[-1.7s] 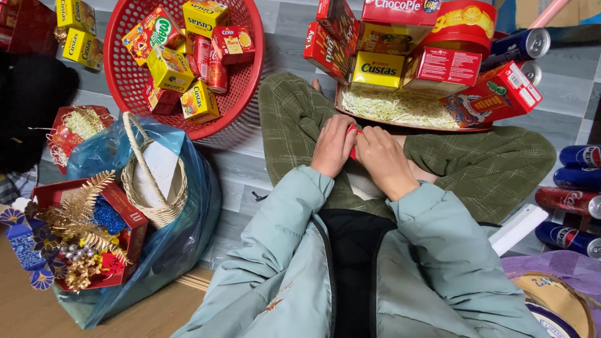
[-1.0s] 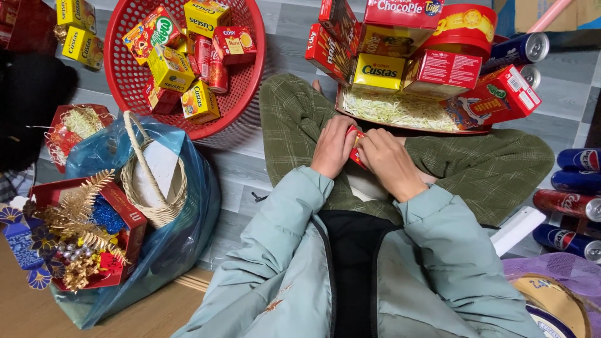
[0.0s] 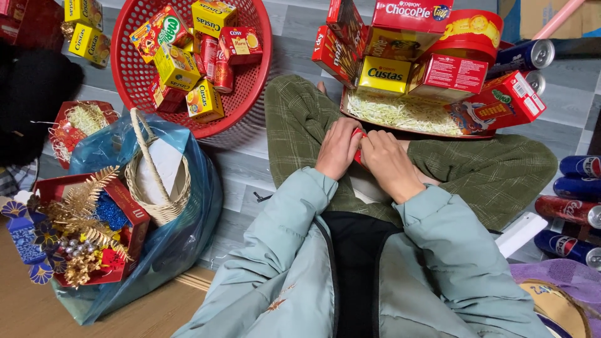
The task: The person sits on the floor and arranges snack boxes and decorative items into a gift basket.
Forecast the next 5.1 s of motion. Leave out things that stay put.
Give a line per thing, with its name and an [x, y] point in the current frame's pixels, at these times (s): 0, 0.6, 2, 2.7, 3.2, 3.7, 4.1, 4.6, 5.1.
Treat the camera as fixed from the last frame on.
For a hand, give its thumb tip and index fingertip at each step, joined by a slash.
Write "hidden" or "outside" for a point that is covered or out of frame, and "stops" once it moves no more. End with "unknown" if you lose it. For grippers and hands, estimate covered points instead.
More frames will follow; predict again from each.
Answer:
red Cosy Marie biscuit box pack: [358, 146] [362, 151] [428, 185] [430, 195] [426, 199] [425, 213] [415, 217] [407, 224] [397, 221]
left hand: [362, 133]/[362, 127] [361, 133]/[361, 127] [418, 210]/[425, 189] [421, 221]/[431, 205] [424, 225]/[436, 214] [426, 251]/[441, 218] [422, 258]/[423, 220] [417, 273]/[416, 221] [407, 258]/[420, 213]
right hand: [363, 144]/[369, 148] [366, 151]/[370, 151] [411, 207]/[463, 177] [411, 216]/[467, 189] [408, 217]/[457, 189] [426, 239]/[439, 181] [425, 245]/[429, 184] [419, 249]/[412, 187] [417, 236]/[411, 182]

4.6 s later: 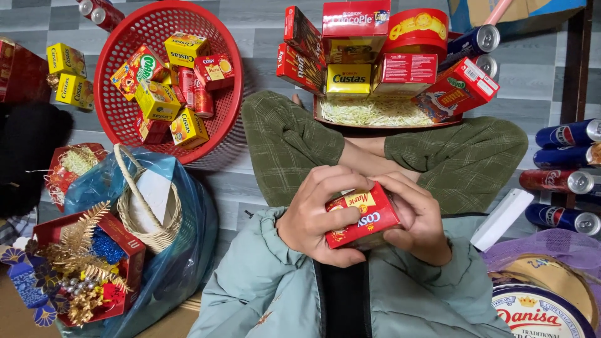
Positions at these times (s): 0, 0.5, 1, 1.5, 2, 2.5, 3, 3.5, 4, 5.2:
left hand: [369, 262]/[366, 214] [360, 249]/[362, 206] [349, 241]/[349, 203] [347, 241]/[344, 206] [347, 240]/[340, 209] [356, 240]/[351, 209] [365, 244]/[357, 213] [366, 241]/[355, 212] [370, 241]/[362, 204] [350, 219]/[359, 196]
right hand: [377, 240]/[368, 183] [380, 229]/[372, 178] [383, 213]/[376, 174] [383, 209]/[378, 173] [379, 214]/[372, 176] [377, 217]/[368, 180] [379, 221]/[371, 181] stops

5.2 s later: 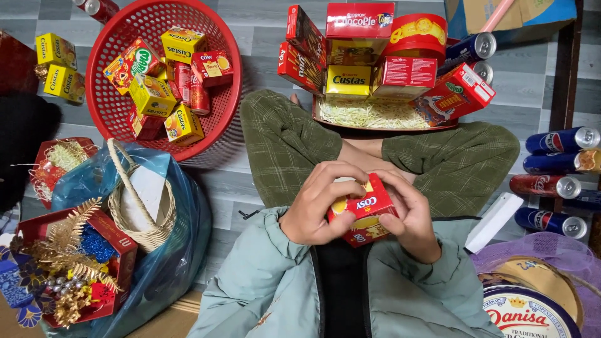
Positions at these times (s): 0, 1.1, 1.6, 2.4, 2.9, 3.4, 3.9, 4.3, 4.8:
red Cosy Marie biscuit box pack: [362, 209] [367, 205] [362, 211] [352, 208] [340, 174] [388, 177] [421, 172] [412, 165] [408, 166]
left hand: [355, 214]/[364, 192] [335, 219]/[346, 208] [354, 225]/[363, 202] [344, 234]/[336, 206] [345, 215]/[320, 142] [386, 213]/[383, 137] [410, 201]/[403, 139] [410, 206]/[386, 128] [410, 220]/[385, 130]
right hand: [377, 221]/[372, 177] [387, 190]/[381, 165] unknown

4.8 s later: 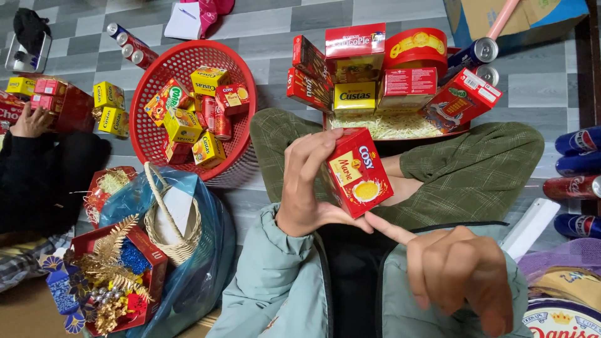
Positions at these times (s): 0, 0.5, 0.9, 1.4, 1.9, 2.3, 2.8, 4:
red Cosy Marie biscuit box pack: [355, 173] [346, 164] [341, 160] [338, 160] stops
left hand: [381, 224]/[334, 144] [377, 196]/[337, 161] [376, 192]/[338, 163] [371, 194]/[335, 167] [370, 195]/[337, 174] [370, 196]/[337, 178] [371, 196]/[334, 178] [371, 191]/[335, 175]
right hand: [491, 330]/[456, 304] [498, 307]/[455, 285] [485, 292]/[440, 273] [500, 270]/[447, 265] [512, 255]/[461, 263] [512, 253]/[462, 262] [530, 259]/[474, 269] [508, 252]/[456, 262]

